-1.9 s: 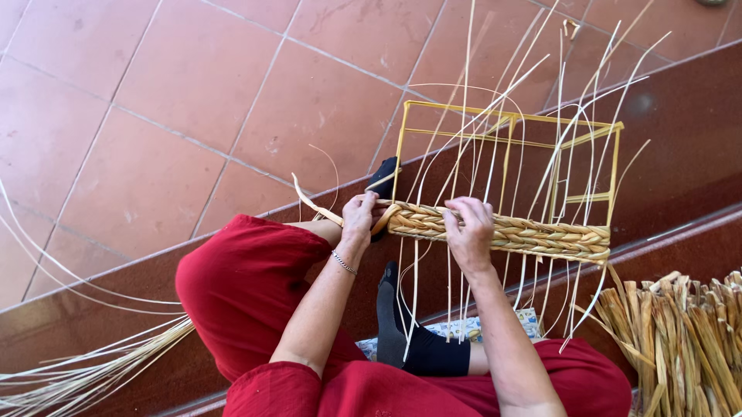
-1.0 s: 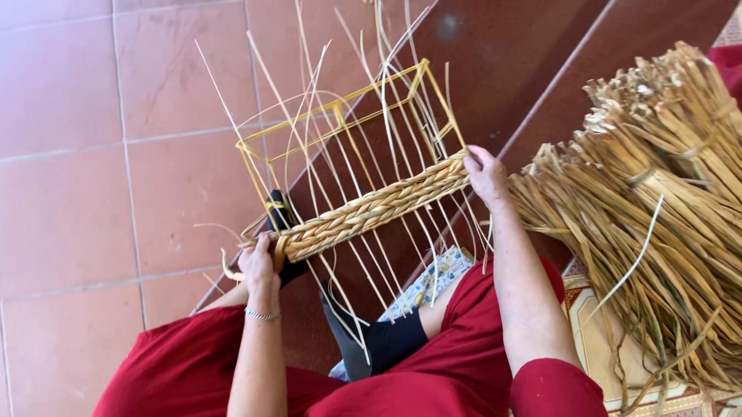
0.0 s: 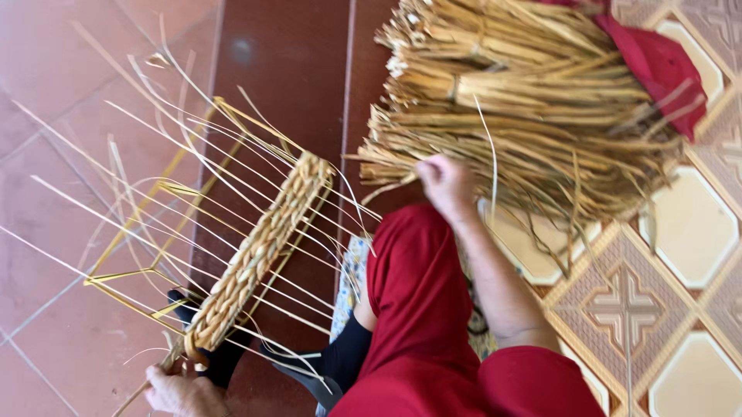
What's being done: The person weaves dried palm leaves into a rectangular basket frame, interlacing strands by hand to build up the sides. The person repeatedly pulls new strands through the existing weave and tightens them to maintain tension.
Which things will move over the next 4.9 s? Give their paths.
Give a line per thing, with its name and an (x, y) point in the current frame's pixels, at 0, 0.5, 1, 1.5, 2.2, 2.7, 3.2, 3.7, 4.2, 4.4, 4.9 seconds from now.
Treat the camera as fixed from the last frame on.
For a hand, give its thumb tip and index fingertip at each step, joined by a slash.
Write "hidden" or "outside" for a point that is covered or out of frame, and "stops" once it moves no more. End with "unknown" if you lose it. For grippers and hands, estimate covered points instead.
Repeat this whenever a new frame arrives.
yellow wire basket frame with woven side: (218, 226) (235, 217) (235, 217) (235, 217) (249, 195) (216, 228) (240, 204) (234, 214) (233, 214) (238, 213) (239, 222)
thin pale cane strip: (494, 160) (516, 135) (493, 158) (211, 347) outside (200, 396) (242, 344) (234, 346) (239, 338) (244, 336) (224, 363)
left hand: (151, 372)/(162, 368) (128, 384)/(109, 393) (153, 367)/(132, 369) (251, 328)/(247, 315) (218, 413)/(218, 403) (216, 367)/(202, 366) (216, 332)/(218, 327) (208, 335)/(221, 325) (208, 324)/(206, 320) (215, 320)/(214, 314) (197, 336)/(206, 320)
right hand: (421, 164)/(425, 165) (503, 204)/(507, 198) (489, 183)/(491, 181) (265, 330)/(267, 326) (214, 381)/(196, 376) (106, 401)/(99, 397) (151, 368)/(152, 361) (166, 369)/(162, 364) (169, 355)/(158, 356) (177, 330)/(165, 334) (193, 315)/(186, 291)

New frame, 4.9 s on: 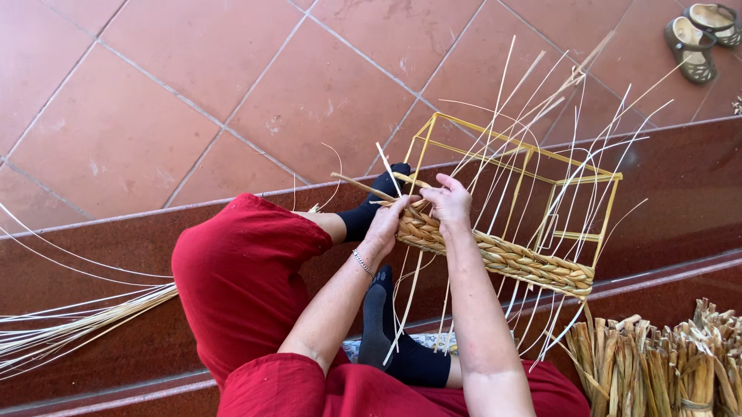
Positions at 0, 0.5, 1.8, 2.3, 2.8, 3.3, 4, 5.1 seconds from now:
yellow wire basket frame with woven side: (508, 211) (513, 211) (527, 214) (519, 218) (514, 215) (510, 216) (516, 219) (519, 217)
long dried palm leaf strand: hidden hidden outside (552, 265) (491, 244) (454, 204) (433, 209) (445, 236)
left hand: (405, 200)/(416, 202) (409, 196)/(413, 198) (410, 200)/(405, 186) (391, 198)/(392, 191) (393, 193)/(396, 197) (277, 175)/(291, 172) (341, 200)/(345, 199) (410, 211)/(414, 204)
right hand: (423, 192)/(436, 176) (469, 187)/(468, 183) (662, 380)/(665, 382) (499, 226)/(500, 223) (423, 205)/(423, 194) (481, 216)/(483, 216) (438, 206)/(442, 206) (427, 203)/(431, 195)

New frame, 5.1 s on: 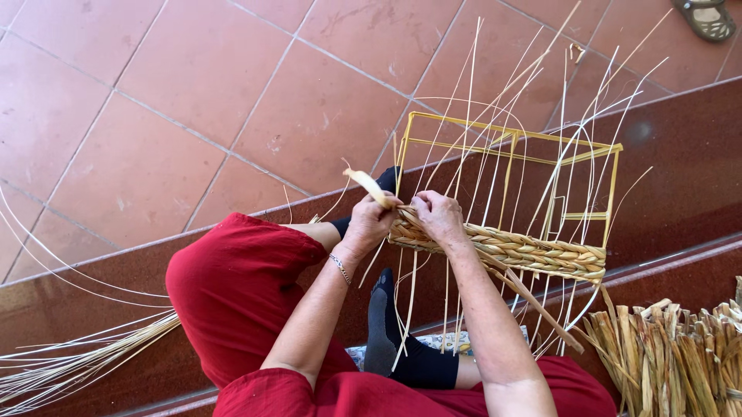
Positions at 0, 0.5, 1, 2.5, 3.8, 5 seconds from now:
long dried palm leaf strand: (435, 232) (430, 230) (424, 198) (476, 221) (481, 231) (471, 238)
left hand: (395, 210)/(397, 203) (410, 197)/(409, 188) (410, 205)/(416, 197) (410, 194)/(409, 171) (426, 200)/(428, 193) (431, 196)/(430, 196)
right hand: (414, 200)/(417, 192) (419, 207)/(416, 203) (409, 181)/(409, 166) (442, 225)/(443, 227) (464, 211)/(468, 208) (467, 255)/(480, 241)

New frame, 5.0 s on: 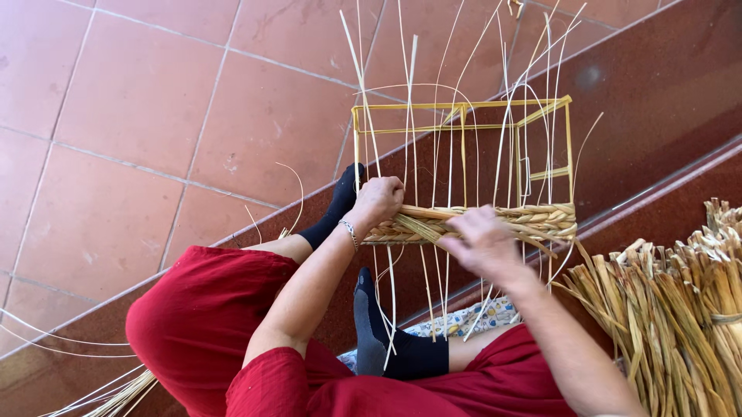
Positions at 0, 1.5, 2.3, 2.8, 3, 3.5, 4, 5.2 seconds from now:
long dried palm leaf strand: (446, 227) (464, 207) (493, 199) (492, 206) (491, 213) (494, 218) (493, 214) (478, 218)
left hand: (400, 193)/(400, 193) (400, 206)/(399, 202) (411, 202)/(405, 201) (401, 208)/(399, 206) (398, 196)/(391, 190) (403, 195)/(405, 192) (417, 223)/(422, 203) (402, 188)/(392, 161)
right hand: (444, 246)/(455, 229) (446, 188)/(444, 193) (451, 209)/(462, 204) (411, 201)/(425, 195) (416, 207)/(433, 206) (443, 235)/(452, 224) (437, 182)/(439, 179) (476, 211)/(488, 206)

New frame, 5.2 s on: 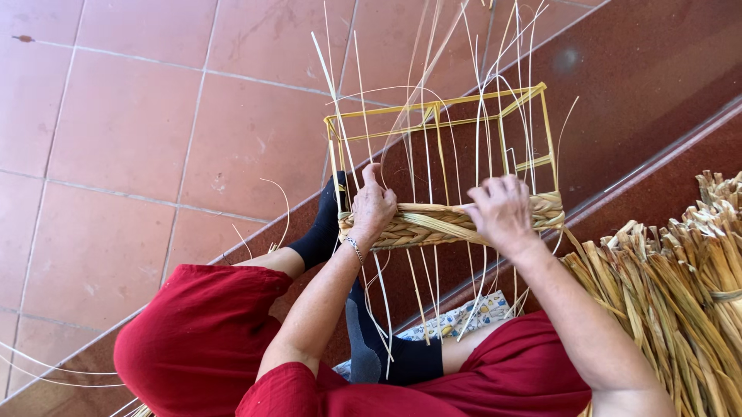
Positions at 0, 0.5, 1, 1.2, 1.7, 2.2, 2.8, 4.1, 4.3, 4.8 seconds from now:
long dried palm leaf strand: (464, 214) (502, 204) (497, 190) (496, 200) (475, 236) (467, 217) (471, 212) (471, 220) (470, 219) (477, 144)
left hand: (386, 192)/(373, 166) (411, 200)/(419, 197) (426, 200)/(418, 209) (421, 208)/(414, 199) (415, 191)/(406, 179) (425, 195)/(429, 192) (424, 187)/(425, 194) (430, 196)/(420, 183) (429, 194)/(427, 178) (440, 191)/(433, 189)
right hand: (461, 207)/(473, 202) (457, 209)/(461, 207) (451, 201)/(465, 199) (436, 204)/(446, 200) (443, 202)/(450, 210) (462, 215)/(466, 212) (459, 201)/(462, 203) (457, 205)/(465, 208) (458, 227)/(474, 219) (467, 177)/(466, 173)

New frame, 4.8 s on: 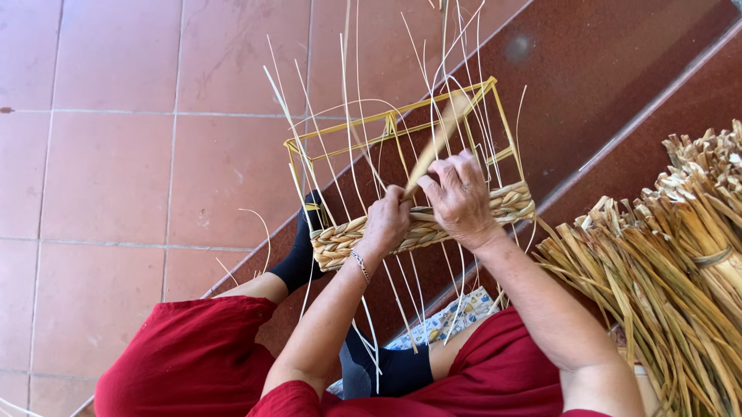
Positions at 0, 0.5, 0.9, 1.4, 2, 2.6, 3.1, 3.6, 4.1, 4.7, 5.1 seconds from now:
yellow wire basket frame with woven side: (409, 180) (407, 180) (407, 180) (407, 185) (401, 197) (399, 192) (393, 191) (397, 188) (395, 190) stops
long dried palm leaf strand: (435, 148) (398, 163) (465, 196) (468, 218) (456, 244) (455, 222) (460, 232) (456, 232) (461, 233) (461, 229) (449, 188)
left hand: (410, 199)/(404, 198) (414, 191)/(410, 213) (416, 187)/(402, 189) (411, 191)/(400, 197) (401, 209)/(391, 205) (404, 208)/(414, 202) (427, 210)/(410, 213) (408, 223)/(410, 220) (398, 192)/(400, 187) (420, 210)/(401, 186) (420, 232)/(428, 225)
right hand: (428, 183)/(426, 180) (417, 174)/(415, 166) (460, 174)/(452, 202) (482, 205)/(468, 211) (465, 236)/(452, 243) (461, 215)/(467, 222) (449, 197)/(455, 201) (424, 213)/(442, 210) (502, 211)/(500, 222) (457, 234)/(471, 237) (450, 192)/(452, 185)

